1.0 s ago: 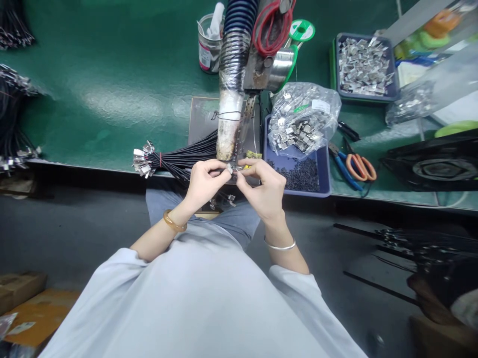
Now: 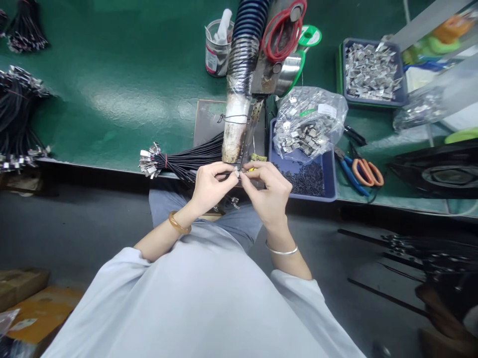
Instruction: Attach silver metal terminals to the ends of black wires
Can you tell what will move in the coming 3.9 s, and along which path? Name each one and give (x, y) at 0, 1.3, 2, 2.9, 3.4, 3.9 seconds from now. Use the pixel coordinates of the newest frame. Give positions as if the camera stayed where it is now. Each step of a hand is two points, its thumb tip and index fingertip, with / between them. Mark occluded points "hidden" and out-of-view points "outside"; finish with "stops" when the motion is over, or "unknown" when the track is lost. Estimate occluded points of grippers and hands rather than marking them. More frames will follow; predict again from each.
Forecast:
black wire: (223, 176) (223, 190) (223, 181) (223, 187) (223, 182) (224, 178)
silver metal terminal: (239, 173) (247, 197) (240, 178) (243, 183) (244, 178) (244, 176)
left hand: (237, 175)/(240, 177) (240, 202)/(234, 205) (232, 184)/(227, 190) (235, 187)/(234, 192) (235, 181)/(239, 183) (235, 175)/(238, 181)
right hand: (242, 173)/(242, 182) (277, 162)/(279, 164) (281, 175)/(282, 173) (243, 176)/(245, 191) (272, 182)/(272, 169) (245, 177)/(246, 182)

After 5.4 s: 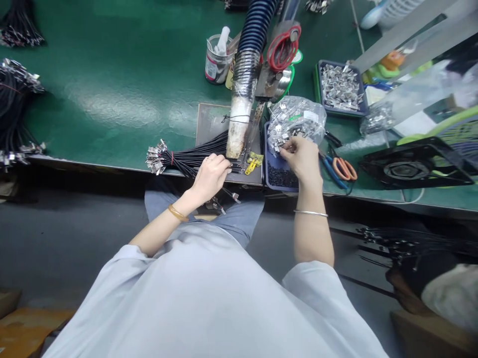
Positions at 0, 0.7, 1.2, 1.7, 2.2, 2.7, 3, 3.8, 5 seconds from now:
silver metal terminal: hidden (283, 163) (271, 167) (256, 172) (245, 173) (248, 172) (246, 170) (245, 166) (245, 170)
left hand: (228, 168)/(229, 172) (239, 180)/(240, 183) (243, 177)/(232, 181) (242, 177)/(236, 177) (243, 176)/(236, 175) (241, 178)/(238, 179) (241, 172)/(240, 177) (240, 168)/(239, 173) (239, 171)/(243, 177)
right hand: (279, 152)/(282, 152) (286, 167)/(287, 170) (283, 168)/(284, 170) (260, 171)/(264, 177) (251, 175)/(250, 179) (253, 176)/(252, 179) (251, 174)/(250, 178) (244, 175)/(241, 179) (245, 175)/(248, 180)

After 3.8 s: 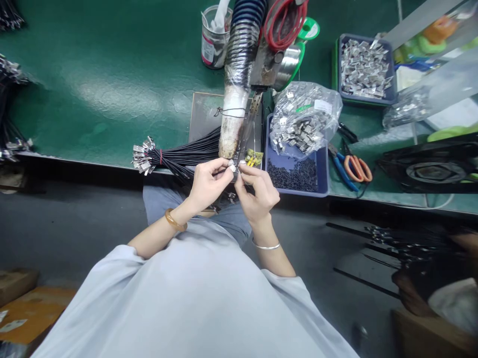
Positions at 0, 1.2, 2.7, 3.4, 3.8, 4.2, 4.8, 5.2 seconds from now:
black wire: (220, 172) (220, 173) (220, 172) (220, 172) (220, 174) (220, 174) (212, 181) (215, 179)
silver metal terminal: (240, 166) (239, 171) (238, 168) (237, 169) (237, 169) (237, 169) (233, 188) (236, 185)
left hand: (234, 169)/(233, 174) (233, 171)/(238, 178) (234, 170)/(236, 175) (234, 171)/(239, 175) (233, 172)/(237, 175) (233, 173)/(237, 177) (234, 195)/(223, 191) (235, 189)/(226, 185)
right hand: (239, 176)/(235, 181) (239, 176)/(242, 182) (239, 172)/(241, 179) (239, 171)/(241, 180) (237, 171)/(238, 180) (238, 172)/(239, 180) (290, 164)/(292, 174) (282, 166)/(285, 168)

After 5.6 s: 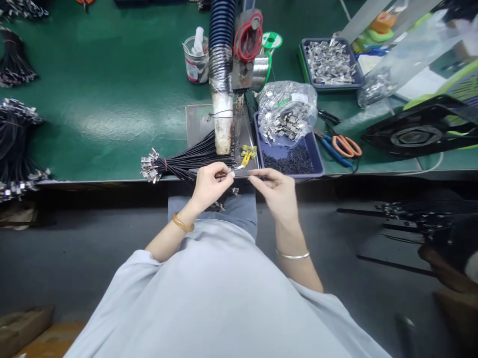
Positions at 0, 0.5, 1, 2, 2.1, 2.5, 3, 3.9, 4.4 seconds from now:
left hand: (231, 174)/(228, 179) (229, 175)/(228, 183) (234, 177)/(232, 182) (231, 168)/(236, 171) (231, 168)/(236, 172) (230, 167)/(234, 173) (229, 166)/(234, 171) (230, 169)/(235, 173) (224, 179)/(226, 182)
right hand: (249, 175)/(249, 174) (239, 169)/(238, 179) (242, 165)/(241, 175) (240, 167)/(243, 170) (240, 167)/(243, 170) (240, 168)/(241, 173) (239, 166)/(239, 171) (238, 170)/(238, 177) (289, 151)/(294, 152)

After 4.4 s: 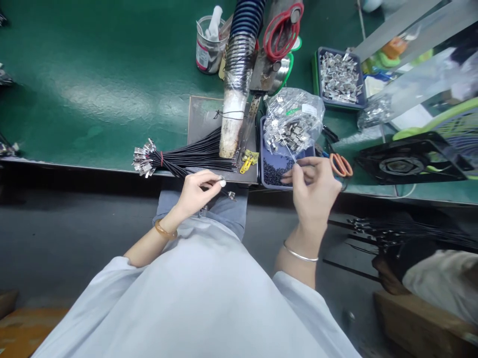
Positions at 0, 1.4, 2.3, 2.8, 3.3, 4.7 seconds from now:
left hand: (222, 182)/(223, 185) (237, 179)/(232, 183) (240, 185)/(231, 187) (238, 175)/(234, 176) (236, 172)/(235, 174) (233, 172)/(237, 173)
right hand: (292, 163)/(296, 165) (237, 177)/(236, 178) (238, 176)/(236, 179) (244, 179)/(242, 180) (246, 177)/(244, 178) (243, 171)/(242, 175)

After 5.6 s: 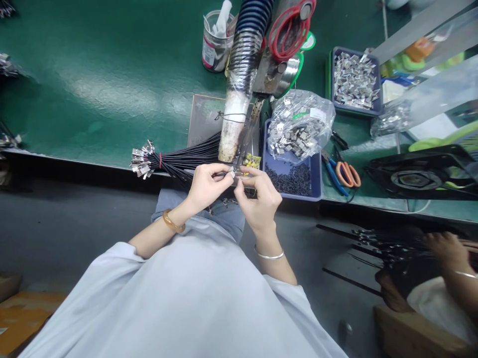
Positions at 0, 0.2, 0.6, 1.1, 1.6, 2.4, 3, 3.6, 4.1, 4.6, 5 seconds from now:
silver metal terminal: (237, 173) (238, 173) (236, 173) (236, 171) (237, 174) (239, 190) (236, 176) (235, 178) stops
left hand: (232, 176)/(237, 176) (232, 176)/(235, 176) (233, 175)/(235, 175) (231, 172)/(234, 176) (231, 175)/(233, 177) (236, 190)/(231, 192) (229, 182)/(225, 185) (228, 181)/(225, 188) (232, 182)/(232, 186) (230, 182)/(234, 186) (230, 179)/(234, 182)
right hand: (239, 180)/(237, 186) (241, 178)/(240, 183) (239, 177)/(238, 182) (239, 173)/(236, 179) (249, 178)/(248, 180) (269, 155)/(266, 155) (255, 174)/(256, 176) (235, 174)/(236, 189) (241, 176)/(241, 178) (240, 180)/(237, 177) (272, 182)/(273, 176)

